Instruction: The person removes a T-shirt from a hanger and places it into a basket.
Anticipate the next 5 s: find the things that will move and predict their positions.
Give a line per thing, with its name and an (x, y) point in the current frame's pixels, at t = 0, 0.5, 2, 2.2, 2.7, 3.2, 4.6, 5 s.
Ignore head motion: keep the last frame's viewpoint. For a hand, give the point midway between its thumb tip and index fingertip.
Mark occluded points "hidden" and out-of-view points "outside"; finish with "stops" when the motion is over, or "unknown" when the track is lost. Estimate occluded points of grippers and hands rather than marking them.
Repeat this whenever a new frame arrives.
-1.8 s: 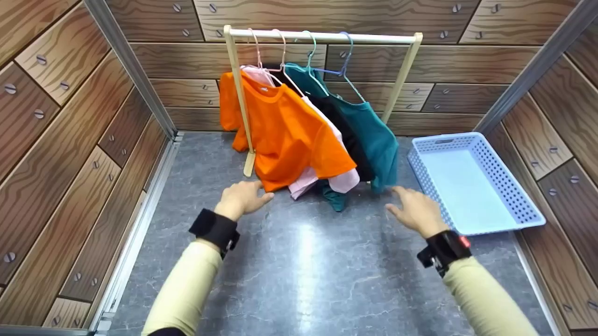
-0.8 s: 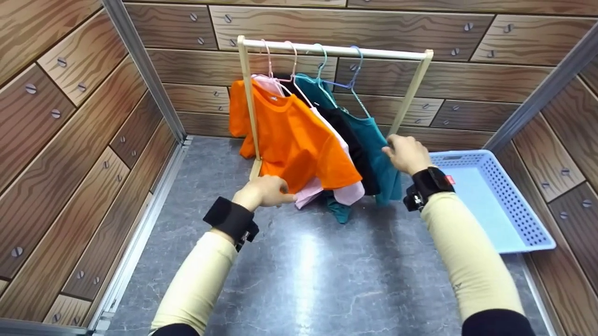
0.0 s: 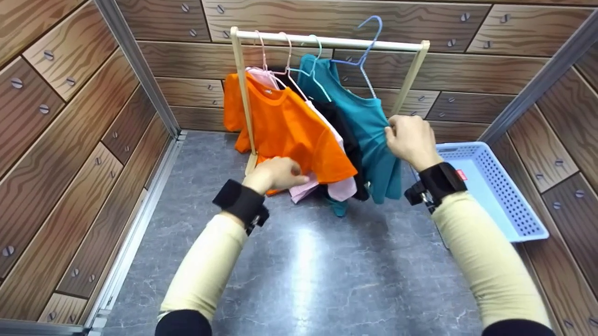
teal T-shirt: (372, 142) (366, 165) (331, 189) (342, 191) (344, 193) (338, 193) (309, 242) (326, 256)
blue hanger: (361, 64) (365, 90) (344, 151) (341, 154) (327, 153) (308, 154) (348, 156) (357, 154)
left hand: (315, 183) (370, 151) (327, 171) (346, 166) (330, 163) (312, 164) (355, 169) (361, 166)
right hand: (393, 134) (388, 170) (389, 166) (386, 168) (409, 173) (428, 181) (318, 246) (317, 257)

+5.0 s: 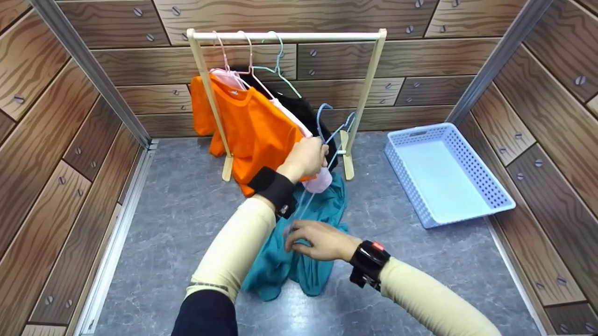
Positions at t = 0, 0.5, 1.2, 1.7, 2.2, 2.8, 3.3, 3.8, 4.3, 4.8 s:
teal T-shirt: (293, 258) (293, 258) (293, 258) (293, 258) (300, 233) (307, 240) (319, 248) (340, 235) (378, 191) (422, 153)
blue hanger: (328, 146) (326, 136) (349, 82) stops
left hand: (334, 158) (335, 142) (360, 82) (357, 100) (324, 147) (285, 201) (269, 211) (268, 211) (266, 206) (264, 207)
right hand: (299, 252) (344, 222) (366, 236) (356, 237) (318, 227) (336, 242) (332, 239) (358, 227) (396, 175) (447, 137)

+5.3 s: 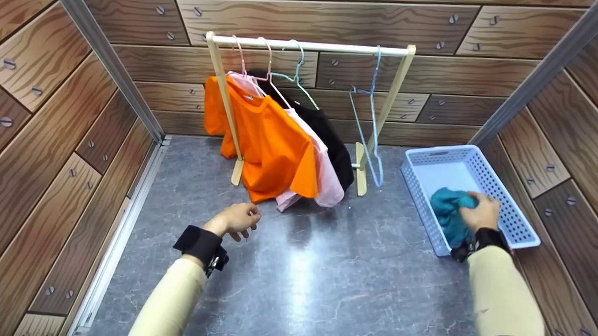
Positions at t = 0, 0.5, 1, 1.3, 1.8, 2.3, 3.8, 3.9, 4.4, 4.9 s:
teal T-shirt: (450, 211) (448, 215) (462, 217) stops
black T-shirt: (330, 142) (330, 142) (330, 142) (330, 142) (328, 162) (322, 166) (286, 211) (283, 212) (266, 225) (265, 230)
mint green hanger: (296, 80) (296, 80) (296, 80) (296, 80) (295, 83) (289, 83) (312, 106) (313, 109) (312, 144) (319, 182)
left hand: (271, 221) (294, 200) (347, 152) (344, 152) (328, 137) (328, 152) (310, 183) (303, 185) (274, 198) (259, 220)
right hand: (471, 203) (452, 207) (393, 223) (375, 234) (373, 241) (370, 245) (368, 236) (370, 233) (375, 202) (359, 191)

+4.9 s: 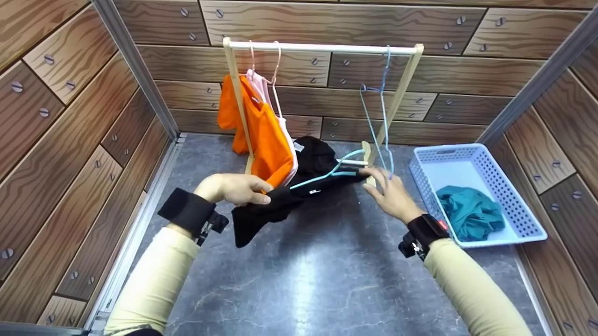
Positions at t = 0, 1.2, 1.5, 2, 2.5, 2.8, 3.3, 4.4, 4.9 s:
black T-shirt: (299, 189) (318, 224) (325, 226) (317, 221) (305, 232) (301, 240) (309, 241) (318, 243) (318, 243)
mint green hanger: (333, 172) (329, 191) (328, 190) (307, 187) (326, 183) (331, 180) (330, 176) (348, 156) (356, 98)
left hand: (276, 206) (322, 205) (334, 197) (313, 194) (329, 192) (334, 189) (334, 182) (359, 160) (368, 98)
right hand: (370, 183) (378, 214) (378, 211) (396, 218) (357, 221) (322, 229) (298, 258) (347, 262) (362, 260)

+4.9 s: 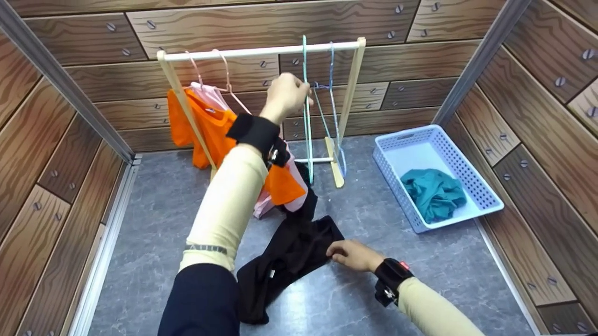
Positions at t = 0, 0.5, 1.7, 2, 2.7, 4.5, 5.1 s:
black T-shirt: (292, 250) (292, 250) (323, 249) (331, 245) (336, 240) hidden (429, 175)
left hand: (318, 98) (318, 93) (283, 206) (271, 221) (263, 225) (255, 227) (278, 180)
right hand: (338, 258) (333, 257) (342, 249) (342, 233) (359, 231) unknown

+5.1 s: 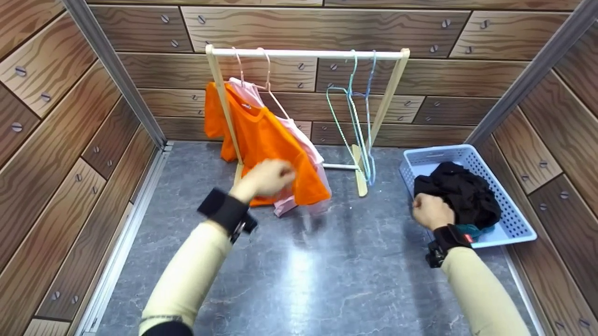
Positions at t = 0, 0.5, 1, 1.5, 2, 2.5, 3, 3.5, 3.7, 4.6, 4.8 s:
pink T-shirt: (315, 160) (315, 160) (306, 170) (302, 170) (300, 173) (304, 163) (294, 191) (287, 206) (285, 213) (299, 239) (300, 239)
pale pink hanger: (268, 90) (268, 90) (268, 90) (265, 91) (265, 91) (273, 77) (308, 121) (319, 169) (312, 186) (315, 194) (315, 194)
left hand: (305, 181) (326, 157) (310, 148) (303, 153) (304, 155) (307, 145) (289, 187) (268, 224) (263, 229) (317, 204) (320, 201)
right hand: (422, 210) (389, 229) (379, 237) (375, 244) (373, 248) (369, 248) (372, 246) (353, 194) (341, 193) (351, 211) (353, 210)

